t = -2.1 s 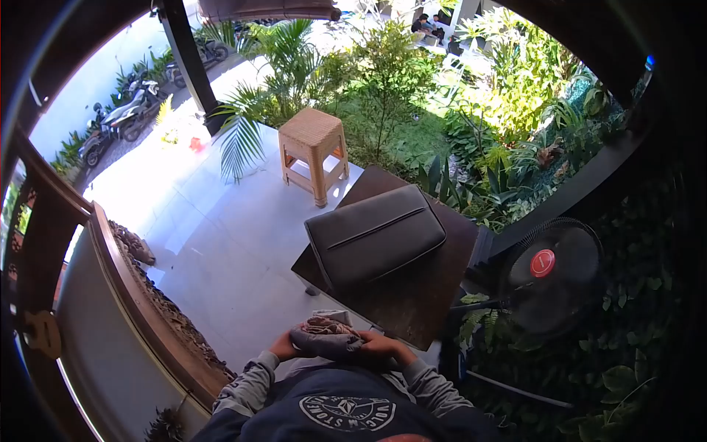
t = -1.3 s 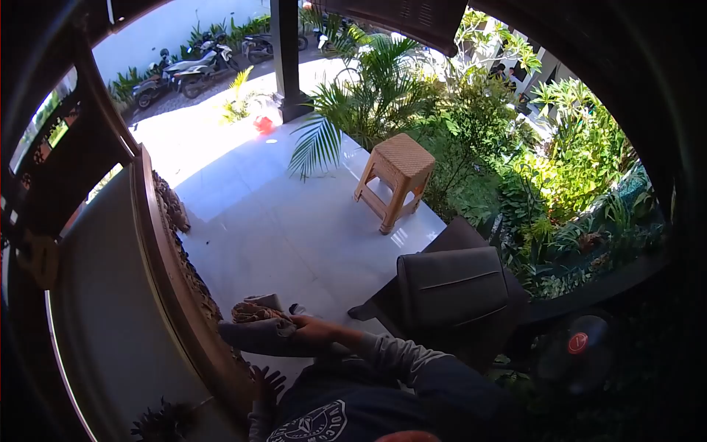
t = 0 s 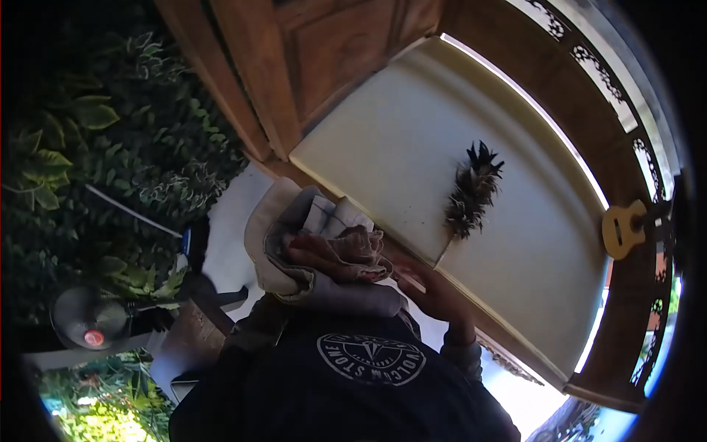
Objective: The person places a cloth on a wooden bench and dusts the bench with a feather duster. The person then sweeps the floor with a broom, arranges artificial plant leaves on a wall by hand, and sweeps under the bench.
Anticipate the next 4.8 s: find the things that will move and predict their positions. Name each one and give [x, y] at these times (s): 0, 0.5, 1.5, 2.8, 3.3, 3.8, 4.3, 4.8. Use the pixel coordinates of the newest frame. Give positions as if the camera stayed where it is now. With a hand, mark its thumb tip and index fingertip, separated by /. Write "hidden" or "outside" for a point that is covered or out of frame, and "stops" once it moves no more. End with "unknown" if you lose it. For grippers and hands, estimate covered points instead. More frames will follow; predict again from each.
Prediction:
folded grey cloth bundle: [326, 254] [294, 204] [265, 175] [320, 139] stops
brown feather duster: [471, 194] [471, 194] [471, 194] [471, 194] [471, 194] [475, 202] [459, 225] [301, 250]
left hand: [274, 228]/[285, 209] [267, 185]/[273, 179] [214, 155]/[233, 156] [258, 269]/[259, 277] [265, 248]/[265, 251] [264, 255]/[263, 258] [241, 280]/[243, 282] [242, 324]/[244, 325]
right hand: [397, 298]/[398, 258] [316, 204]/[301, 165] [262, 181]/[264, 181] [325, 116]/[346, 133] [368, 135]/[389, 135] [443, 256]/[453, 264] [414, 282]/[415, 283] [332, 289]/[334, 291]

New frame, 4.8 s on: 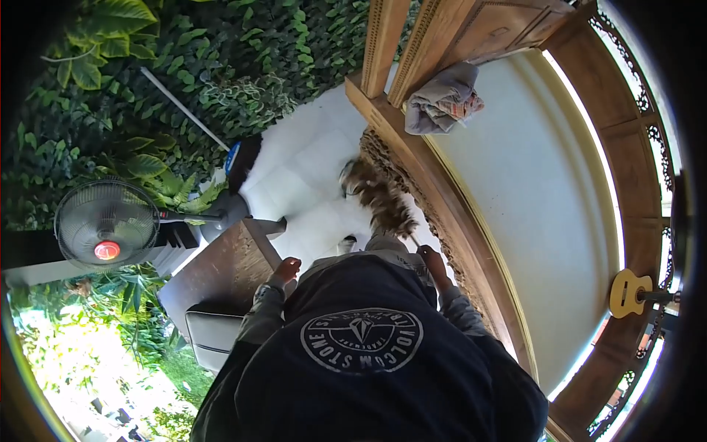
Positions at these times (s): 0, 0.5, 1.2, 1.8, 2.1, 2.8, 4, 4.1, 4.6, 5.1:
brown feather duster: [379, 199] [381, 152] [501, 289] [476, 304] [490, 288] [489, 302] [519, 401] [548, 349] [520, 419] [535, 413]
left hand: [301, 261]/[300, 262] [293, 273]/[293, 275] [295, 266]/[295, 265] [316, 243]/[315, 243] [324, 248]/[321, 247] [400, 297]/[394, 292] [490, 301]/[485, 298] [494, 303]/[489, 300] [505, 319]/[502, 316] [527, 349]/[530, 340]
right hand: [419, 249]/[418, 251] [390, 209]/[390, 216] [450, 321]/[445, 323] [439, 344]/[428, 346] [446, 329]/[440, 329] [476, 364]/[471, 362] [496, 395]/[491, 392] [508, 379]/[505, 377] [509, 411]/[505, 408] [514, 416]/[512, 413]

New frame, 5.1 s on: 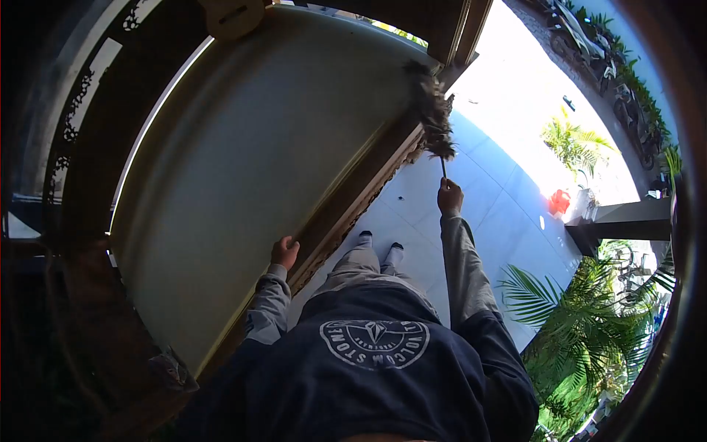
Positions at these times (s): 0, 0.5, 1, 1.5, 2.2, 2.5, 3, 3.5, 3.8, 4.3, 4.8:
brown feather duster: [433, 116] [430, 78] [400, 48] [326, 40] [243, 100] [318, 328] [213, 203] [199, 221] stops
left hand: [297, 244]/[288, 238] [310, 223]/[287, 230] [316, 221]/[303, 224] [412, 243]/[412, 245] [410, 277]/[413, 277] [392, 294]/[394, 294] [418, 298]/[423, 294] [347, 374]/[353, 371] [341, 384]/[347, 379] [347, 421]/[351, 416] [310, 433]/[313, 430]
right hand: [436, 181]/[435, 184] [445, 140]/[445, 144] [408, 104]/[409, 105] [348, 83]/[351, 86] [276, 144]/[279, 144] [286, 253]/[289, 255] [272, 194]/[277, 190] [230, 255]/[231, 243] [229, 343]/[227, 333] [259, 352]/[260, 349] [227, 390]/[228, 387]

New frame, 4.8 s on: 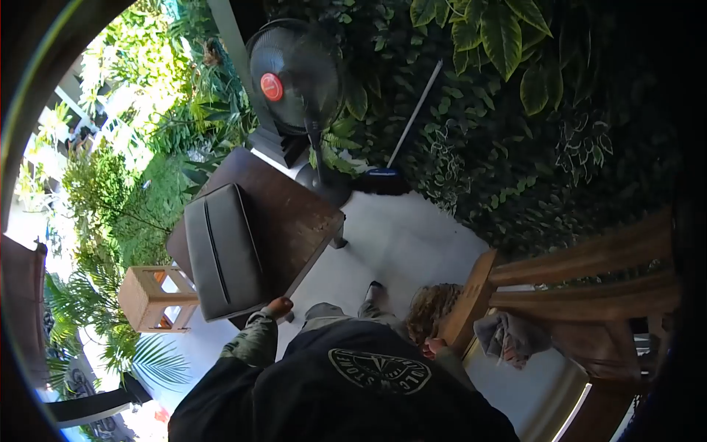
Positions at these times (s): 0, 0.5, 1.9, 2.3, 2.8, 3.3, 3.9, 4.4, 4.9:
broom with blue head and grey handle: [411, 123] [411, 123] [390, 169] [375, 204] [367, 205] [357, 239] [367, 328] [376, 331] [349, 395]
left hand: [291, 303]/[291, 305] [311, 275]/[307, 278] [374, 338]/[374, 338] [403, 345]/[402, 347] [310, 385]/[308, 387] [264, 408]/[264, 407] [236, 420]/[236, 417] [256, 432]/[255, 428] outside
right hand: [426, 338]/[425, 342] [431, 172]/[431, 175] [396, 155]/[400, 155] [402, 236]/[396, 238] [385, 242]/[382, 238] [340, 291]/[342, 285] [369, 397]/[372, 390] [359, 397]/[364, 393] outside

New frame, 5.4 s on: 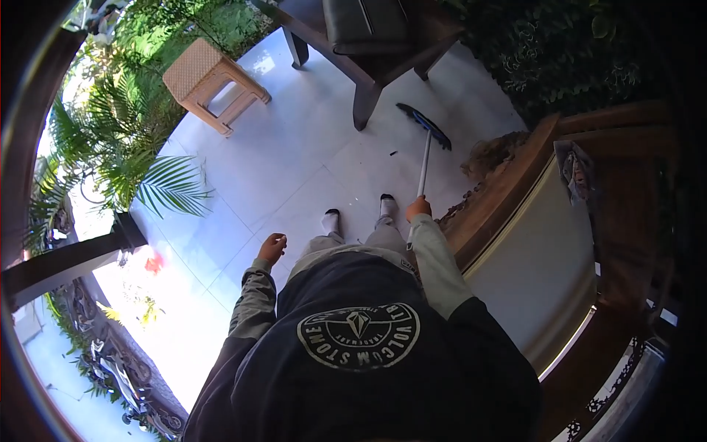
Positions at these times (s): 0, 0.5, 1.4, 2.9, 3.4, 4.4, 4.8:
broom with blue head and grey handle: [424, 166] [424, 200] [417, 198] [492, 138] [514, 157] [516, 94] [545, 92]
left hand: [286, 237]/[285, 237] [274, 256]/[274, 257] [268, 274]/[269, 276] [340, 183]/[333, 187] [407, 132]/[400, 135] [437, 58]/[434, 62] [461, 45]/[459, 47]
right hand: [417, 203]/[423, 200] [427, 261]/[434, 251] [422, 242]/[427, 233] [479, 177]/[481, 177] [520, 215]/[515, 213] [520, 122]/[517, 122] [533, 97]/[534, 103]

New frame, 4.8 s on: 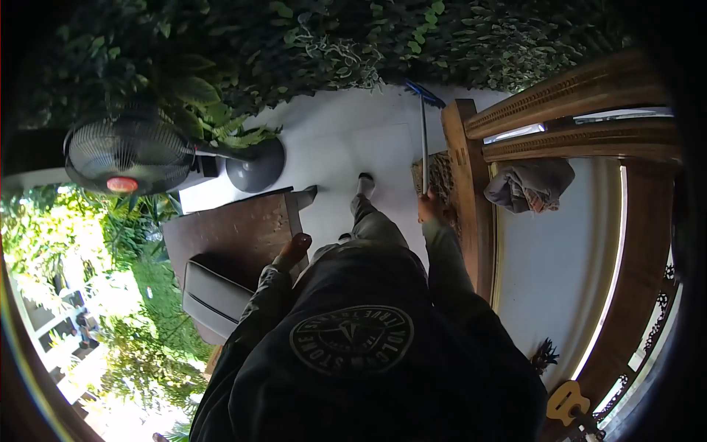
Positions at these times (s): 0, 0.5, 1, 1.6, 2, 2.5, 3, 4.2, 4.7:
broom with blue head and grey handle: [424, 146] [424, 162] [435, 103] [407, 142] [420, 113] [416, 121] [417, 126] [442, 142] [432, 141]
left hand: [308, 241]/[310, 241] [307, 169]/[307, 172] [308, 129]/[308, 131] [316, 125]/[314, 128] [324, 128]/[324, 128] [315, 128]/[313, 130] [310, 129]/[308, 130] [380, 99]/[376, 99] [423, 93]/[421, 91]
right hand: [422, 197]/[428, 190] [440, 232]/[444, 220] [412, 148]/[419, 147] [401, 212]/[406, 211] [387, 164]/[401, 163] [384, 168]/[394, 169] [381, 170]/[384, 172] [416, 176]/[410, 178] [407, 157]/[398, 166]

